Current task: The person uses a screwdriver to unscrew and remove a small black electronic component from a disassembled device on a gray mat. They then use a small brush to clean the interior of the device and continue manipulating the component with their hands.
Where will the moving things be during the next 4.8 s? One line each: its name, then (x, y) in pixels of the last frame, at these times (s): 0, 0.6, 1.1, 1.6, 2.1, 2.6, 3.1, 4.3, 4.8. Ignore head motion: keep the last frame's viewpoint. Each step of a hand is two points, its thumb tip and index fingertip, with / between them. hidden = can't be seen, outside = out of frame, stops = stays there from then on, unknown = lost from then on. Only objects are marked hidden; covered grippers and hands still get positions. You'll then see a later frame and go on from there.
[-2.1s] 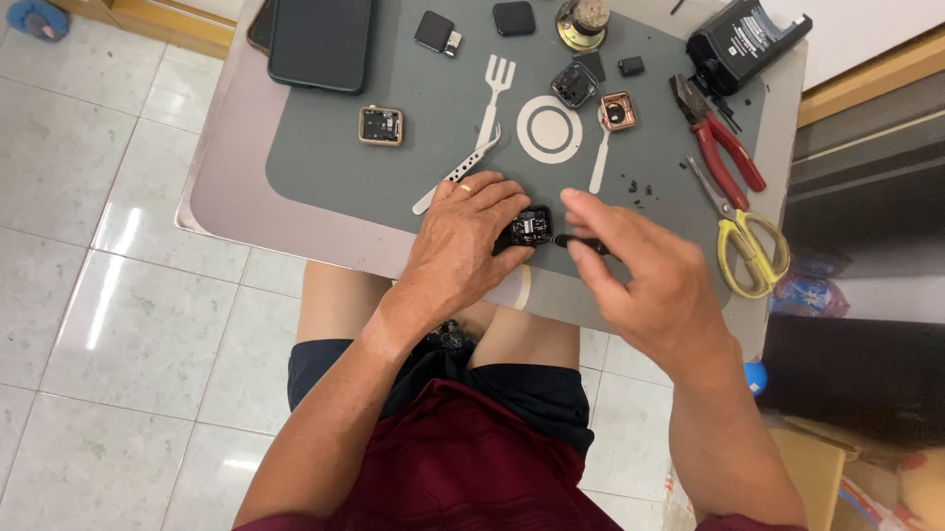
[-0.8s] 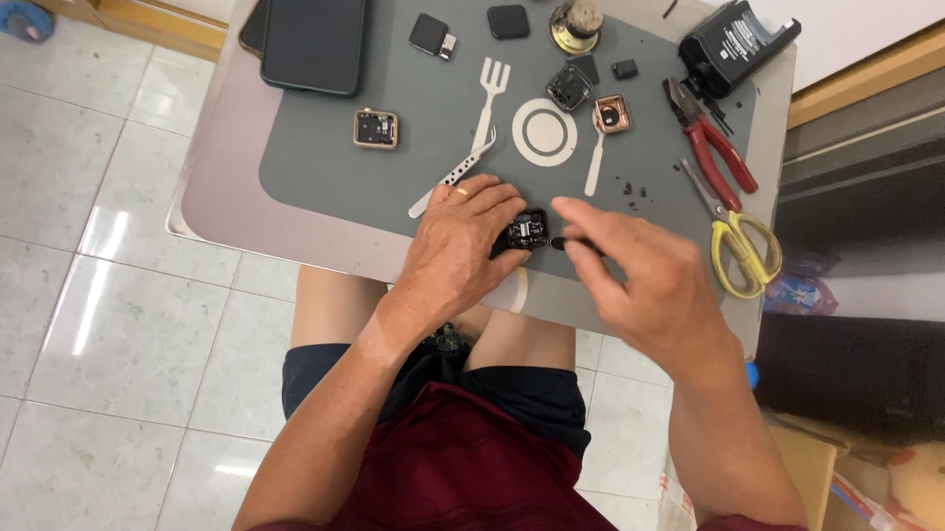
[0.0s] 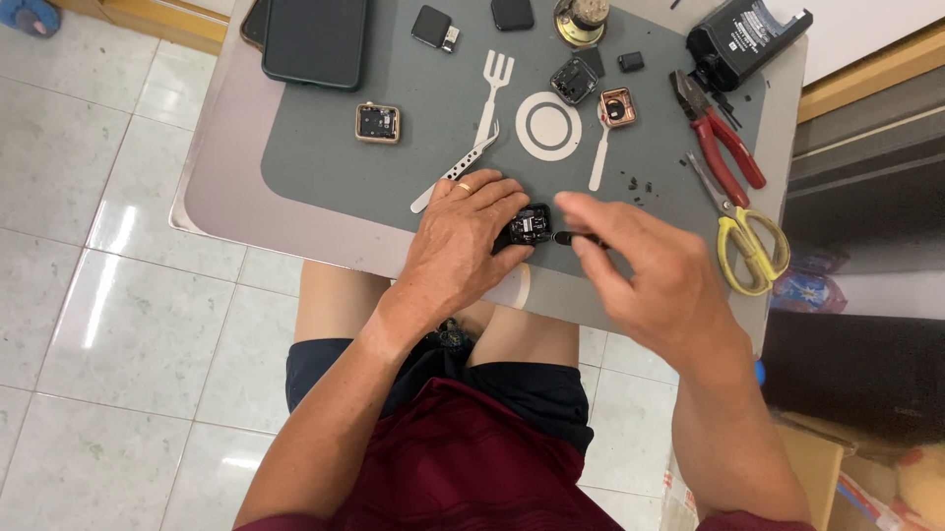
black precision screwdriver: (594, 240) (596, 244) (614, 241) (616, 256) (613, 245) (600, 241) (594, 245) (600, 241) (605, 239)

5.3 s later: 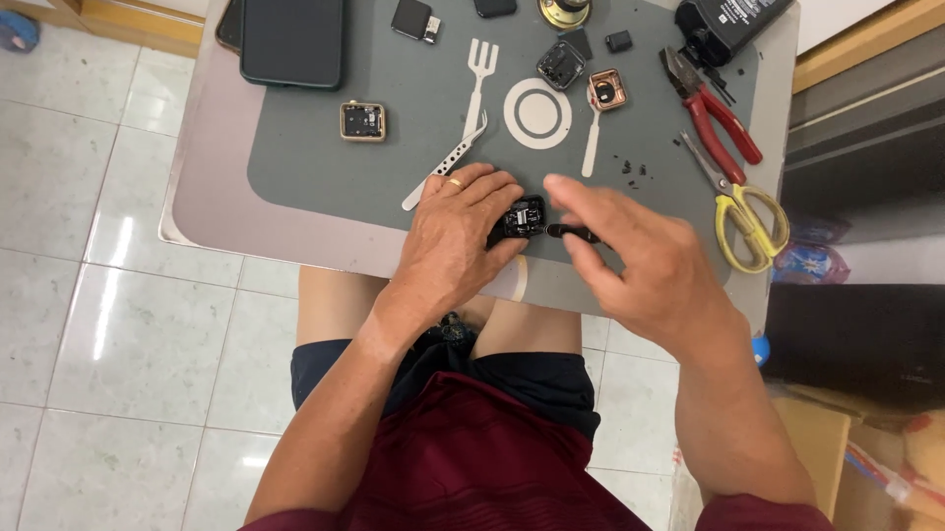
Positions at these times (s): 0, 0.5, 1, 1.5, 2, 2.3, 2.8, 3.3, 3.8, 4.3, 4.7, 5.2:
right hand: (574, 229)/(557, 183) (576, 215)/(565, 185) (577, 237)/(552, 190) (569, 226)/(565, 176) (580, 233)/(556, 188) (577, 236)/(556, 184) (575, 222)/(582, 172) (589, 230)/(566, 175) (579, 225)/(586, 216) (588, 239)/(569, 190) (578, 233)/(571, 179) (586, 233)/(560, 183)

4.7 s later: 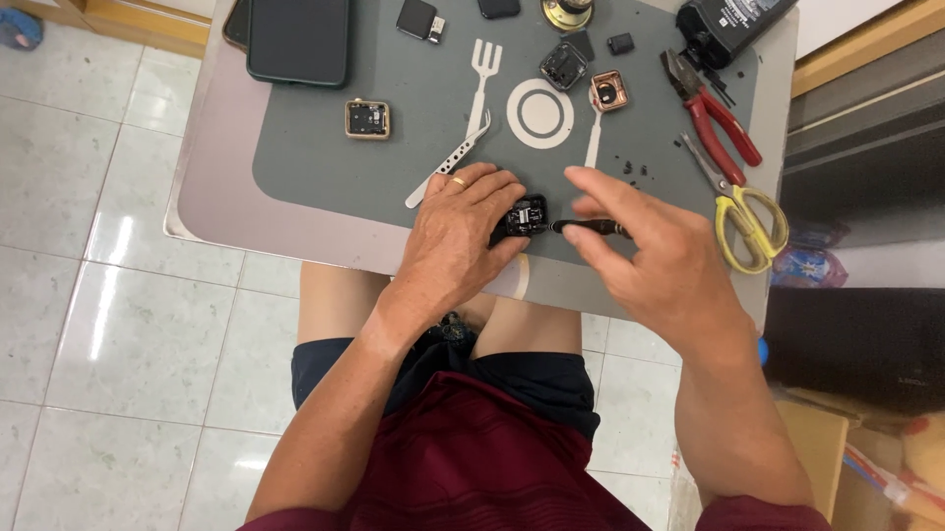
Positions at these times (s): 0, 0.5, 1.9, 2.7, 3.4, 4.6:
right hand: (579, 230)/(573, 176) (587, 230)/(562, 180) (577, 233)/(560, 172) (577, 208)/(575, 166) (569, 218)/(574, 172) (573, 221)/(577, 168)

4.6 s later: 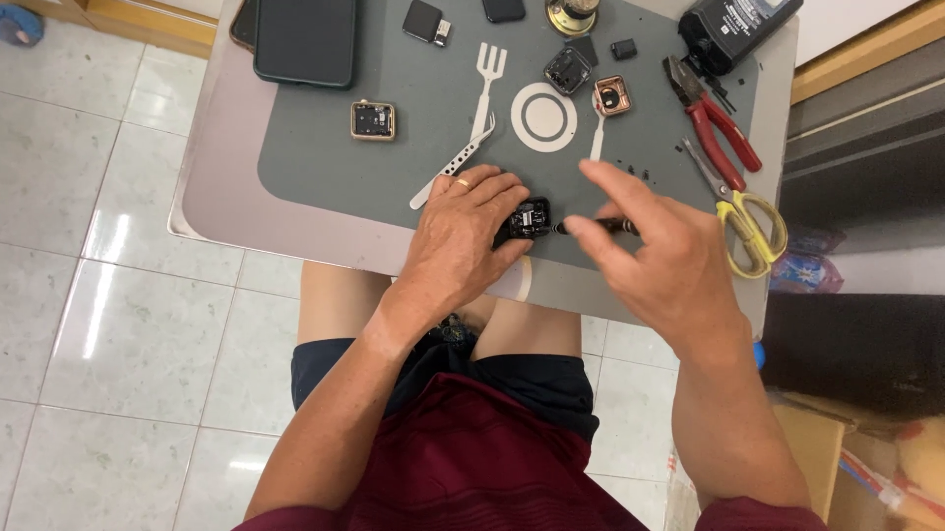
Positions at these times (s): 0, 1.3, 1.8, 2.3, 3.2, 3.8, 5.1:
black precision screwdriver: (605, 226) (602, 228) (608, 228) (605, 233) (605, 230) (606, 231) (629, 223)
left hand: (526, 243)/(524, 193) (526, 242)/(525, 193) (526, 241)/(524, 192) (526, 241)/(525, 193) (526, 240)/(525, 191) (525, 241)/(524, 191) (549, 208)/(545, 197)
right hand: (579, 222)/(584, 170) (592, 233)/(585, 169) (586, 230)/(589, 164) (603, 240)/(584, 180) (599, 232)/(587, 178) (600, 232)/(588, 182) (627, 223)/(641, 172)

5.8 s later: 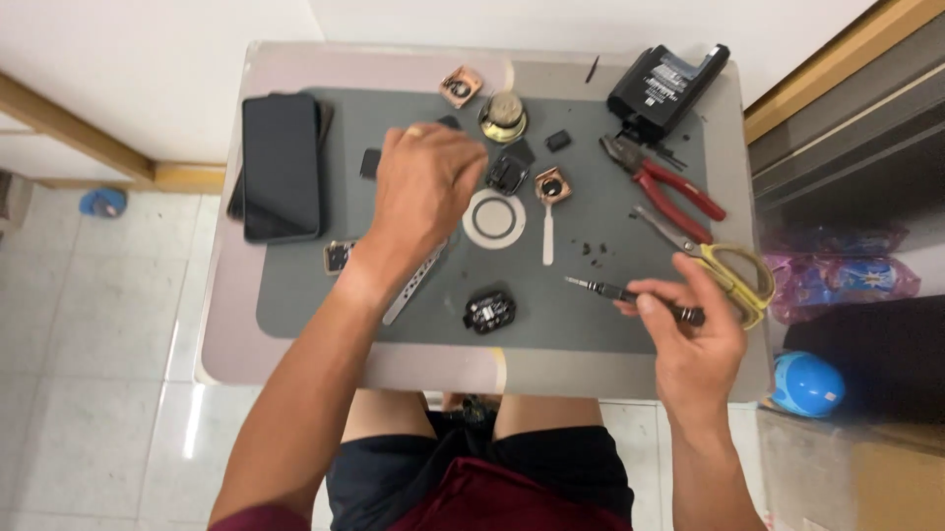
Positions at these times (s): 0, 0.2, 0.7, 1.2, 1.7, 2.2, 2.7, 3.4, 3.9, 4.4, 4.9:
black precision screwdriver: (632, 298) (632, 304) (631, 310) (631, 314) (630, 320) (543, 331) (544, 330) (542, 330) (536, 330) (535, 331) hidden
small black opened electronic device: (489, 311) (489, 311) (489, 311) (489, 311) (489, 311) (491, 307) (497, 308) (497, 306) (497, 307) (498, 307) (466, 324)
left hand: (483, 163)/(486, 168) (503, 90)/(489, 116) (510, 73)/(495, 95) (508, 54)/(495, 70) (493, 332)/(464, 271) (496, 328)/(475, 286) (490, 324)/(487, 286) (492, 323)/(488, 285) (491, 323)/(487, 284) (493, 323)/(487, 285) (487, 314)/(480, 301)
right hand: (646, 301)/(676, 257) (642, 306)/(664, 270) (639, 315)/(661, 277) (642, 315)/(668, 276) (645, 304)/(681, 264) (532, 311)/(541, 290) (516, 311)/(523, 290) (516, 309)/(522, 292) (513, 311)/(517, 292) (513, 311)/(516, 295) (474, 305)/(438, 301)

